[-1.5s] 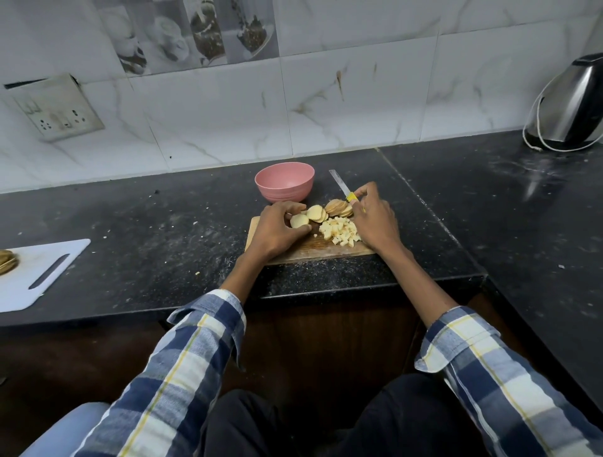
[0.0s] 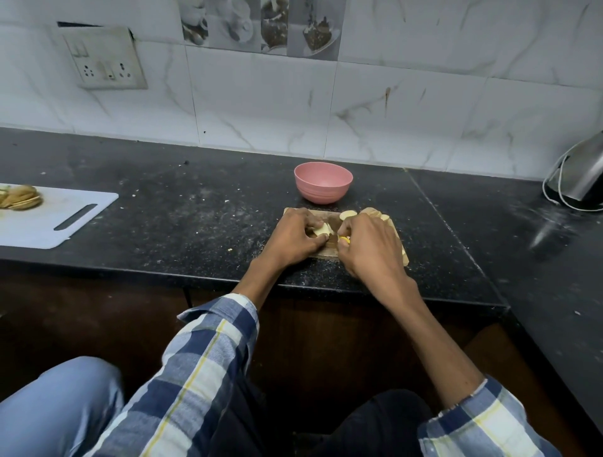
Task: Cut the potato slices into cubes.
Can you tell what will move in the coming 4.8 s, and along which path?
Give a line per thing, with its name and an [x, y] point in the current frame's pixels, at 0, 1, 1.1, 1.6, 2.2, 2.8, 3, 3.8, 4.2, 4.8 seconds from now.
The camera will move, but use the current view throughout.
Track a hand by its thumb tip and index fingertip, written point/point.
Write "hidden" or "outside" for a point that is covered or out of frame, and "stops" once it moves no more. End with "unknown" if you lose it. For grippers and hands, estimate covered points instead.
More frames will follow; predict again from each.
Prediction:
yellow-handled knife: [343, 239] [333, 234] [336, 238] [345, 231] [333, 232] [340, 231] [330, 229] [344, 241] [328, 228] [331, 238]
left hand: [324, 237]/[320, 234] [322, 238]/[319, 228] [323, 238]/[321, 228] [320, 237]/[318, 224] [320, 237]/[316, 228] [318, 236]/[316, 226] [317, 237]/[316, 229] [317, 234]/[316, 227] [313, 234]/[314, 230] [311, 233]/[313, 230]
right hand: [342, 241]/[341, 232] [335, 234]/[337, 223] [339, 238]/[340, 228] [348, 232]/[348, 223] [338, 235]/[339, 225] [343, 233]/[343, 226] [329, 231]/[334, 223] [349, 246]/[349, 237] [330, 230]/[333, 224] [332, 244]/[335, 234]

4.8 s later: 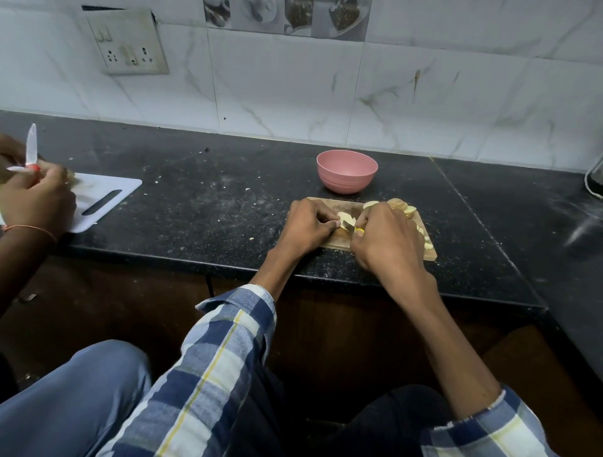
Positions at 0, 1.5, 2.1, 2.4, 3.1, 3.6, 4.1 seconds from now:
yellow-handled knife: [356, 230] [354, 234] [376, 202] [364, 201] [374, 193] [376, 220] [368, 233]
left hand: [334, 224]/[336, 220] [332, 224]/[335, 223] [333, 229]/[352, 212] [336, 228]/[359, 214] [355, 228]/[344, 218] [354, 227]/[357, 210] [351, 226]/[353, 217]
right hand: [358, 236]/[360, 226] [359, 242]/[363, 224] [381, 215]/[381, 214] [370, 213]/[373, 213] [380, 205]/[376, 206] [380, 226]/[385, 221] [370, 237]/[373, 228]

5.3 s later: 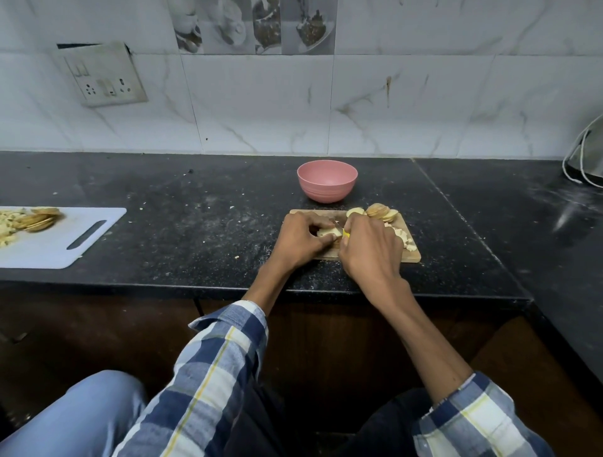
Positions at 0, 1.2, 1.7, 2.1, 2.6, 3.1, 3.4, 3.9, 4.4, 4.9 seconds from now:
yellow-handled knife: [345, 234] [348, 232] [352, 231] [348, 229] [342, 231] [352, 247] [358, 239] [345, 238] [338, 241] [345, 247]
right hand: [349, 237]/[350, 225] [347, 234]/[352, 225] [353, 232]/[357, 224] [348, 229]/[351, 223] [344, 234]/[349, 226] [356, 250]/[358, 237] [361, 239]/[362, 230] [346, 241]/[350, 232] [339, 246]/[344, 231] [349, 249]/[352, 233]

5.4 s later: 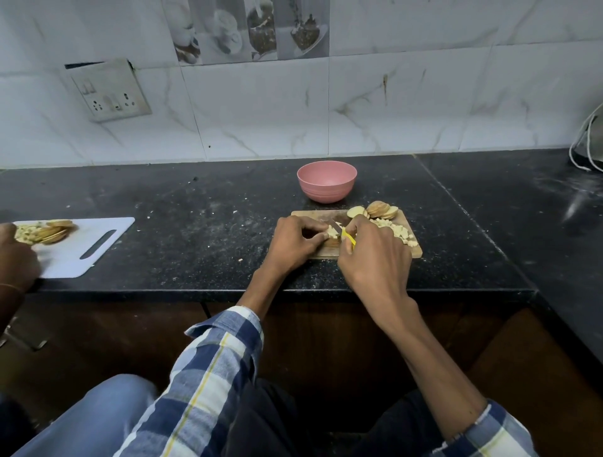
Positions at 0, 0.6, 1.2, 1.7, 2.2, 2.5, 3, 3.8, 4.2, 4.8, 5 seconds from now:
yellow-handled knife: [346, 234] [347, 236] [336, 240] [342, 247] [336, 243] [332, 243] [336, 257] [397, 198] stops
small stack of potato slices: [333, 232] [331, 231] [334, 228] [335, 231] [335, 230] [333, 229] [335, 230] [346, 231] [362, 234] stops
left hand: [325, 235]/[326, 227] [319, 225]/[325, 223] [319, 238]/[323, 235] [321, 236]/[323, 232] [319, 235]/[319, 230] [317, 236]/[320, 232] [320, 234]/[320, 232] [336, 234]/[344, 220] [354, 234]/[361, 224] [357, 234]/[354, 221] [357, 246]/[354, 226]
right hand: [346, 236]/[350, 226] [347, 238]/[351, 229] [336, 242]/[342, 234] [348, 251]/[350, 238] [335, 247]/[341, 238] [333, 243]/[337, 236] [338, 261]/[344, 246] [412, 204]/[410, 210] [408, 209]/[408, 211] stops

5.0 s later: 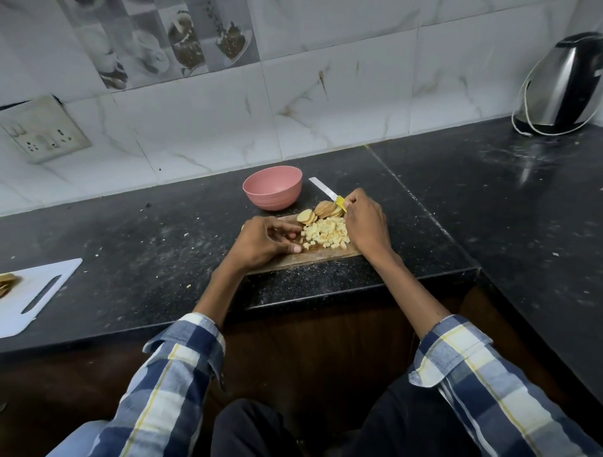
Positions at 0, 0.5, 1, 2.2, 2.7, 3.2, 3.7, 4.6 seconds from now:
yellow-handled knife: [335, 198] [330, 202] [325, 201] [324, 199] [325, 201] [326, 199] [326, 198] [286, 223]
stack of round potato slices: [306, 217] [308, 213] hidden [304, 215] [289, 215] [277, 219] [275, 222] [274, 236]
left hand: [303, 252]/[301, 231] [331, 234]/[324, 225] [319, 222]/[321, 214] [310, 213]/[307, 208] [279, 221]/[292, 200] [271, 224]/[269, 211] [269, 225]/[265, 213] [274, 244]/[273, 232]
right hand: [351, 201]/[348, 208] [345, 206]/[344, 212] [339, 204]/[339, 209] [338, 203]/[335, 209] [339, 203]/[336, 210] [341, 202]/[338, 208] [341, 202]/[338, 208] [293, 221]/[296, 216]

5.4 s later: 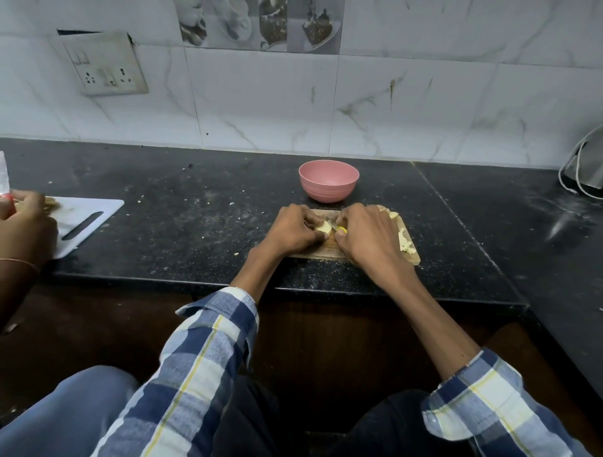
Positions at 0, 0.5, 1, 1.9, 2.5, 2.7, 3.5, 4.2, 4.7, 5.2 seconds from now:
yellow-handled knife: [337, 228] [355, 245] [337, 231] [349, 239] [332, 228] [334, 232] [331, 229] [343, 239] [330, 233] [325, 236]
right hand: [339, 230]/[341, 221] [353, 244]/[355, 237] [338, 232]/[341, 222] [349, 242]/[352, 232] [331, 230]/[337, 221] [340, 236]/[340, 227] [335, 231]/[338, 230] [352, 243]/[350, 238] [333, 235]/[335, 228] [328, 239]/[336, 227]

